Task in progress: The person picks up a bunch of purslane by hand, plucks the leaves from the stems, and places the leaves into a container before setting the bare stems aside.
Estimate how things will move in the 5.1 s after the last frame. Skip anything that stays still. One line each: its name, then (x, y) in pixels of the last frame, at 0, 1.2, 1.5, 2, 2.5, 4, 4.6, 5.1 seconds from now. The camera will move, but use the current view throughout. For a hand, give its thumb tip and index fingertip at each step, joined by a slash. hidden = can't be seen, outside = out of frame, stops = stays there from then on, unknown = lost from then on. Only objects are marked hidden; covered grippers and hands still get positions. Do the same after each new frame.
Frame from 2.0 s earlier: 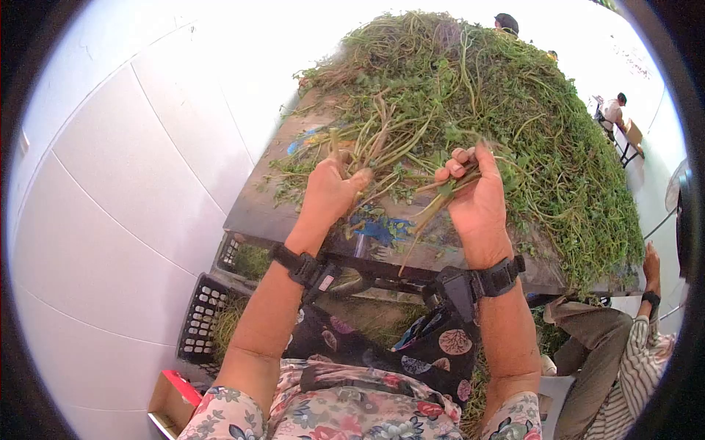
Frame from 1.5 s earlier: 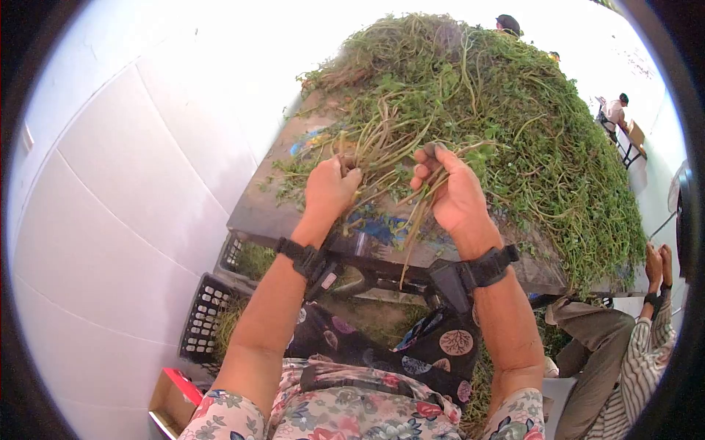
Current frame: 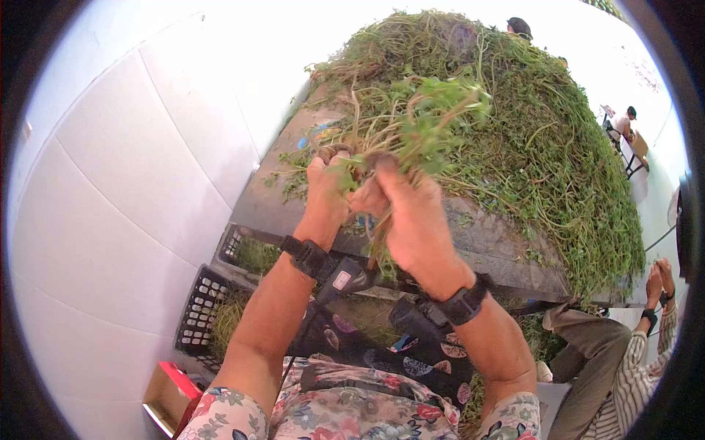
small leafy purslane bunch: (416, 148) (457, 140) (459, 127) (475, 123) (494, 146) (533, 235) (529, 232) (442, 258)
large branching purslane plant with thick stems: (361, 134) (391, 144) (401, 149) (403, 151) (392, 149) (372, 151) (365, 165) (356, 173)
left hand: (346, 150)/(349, 148) (390, 166)/(392, 161) (400, 176)/(400, 174) (391, 171)/(386, 169) (376, 163)/(374, 160) (345, 207)/(356, 187) (332, 198)/(333, 186) (427, 287)/(427, 273)
right hand: (388, 158)/(375, 168) (448, 131)/(435, 131) (449, 126)/(434, 128) (451, 128)/(441, 143) (481, 166)/(474, 172) (528, 236)/(518, 243) (524, 226)/(514, 225) (417, 299)/(410, 295)

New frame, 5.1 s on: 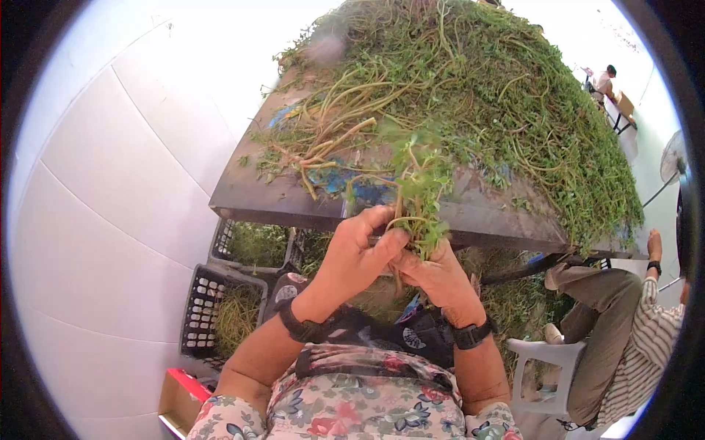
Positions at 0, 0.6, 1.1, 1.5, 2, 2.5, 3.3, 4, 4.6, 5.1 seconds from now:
small leafy purslane bunch: (415, 203) (460, 232) (449, 234) (425, 238) (411, 243) (424, 269) (369, 278) (373, 281) (372, 280) (380, 280)
left hand: (403, 234)/(403, 223) (377, 235)/(385, 242) (407, 274)/(416, 264) (387, 280)/(394, 268) (400, 290)/(399, 266) (411, 302)/(412, 299) (360, 299)/(358, 286) (364, 308)/(367, 289) (359, 304)/(359, 284) (368, 310)/(369, 297)
right hand: (395, 250)/(388, 248) (448, 236)/(429, 236) (443, 241)/(427, 238) (419, 243)/(406, 231) (397, 255)/(388, 256) (430, 287)/(426, 270) (454, 272)/(447, 264) (389, 293)/(386, 284) (377, 307)/(377, 299) (381, 296)/(377, 285)

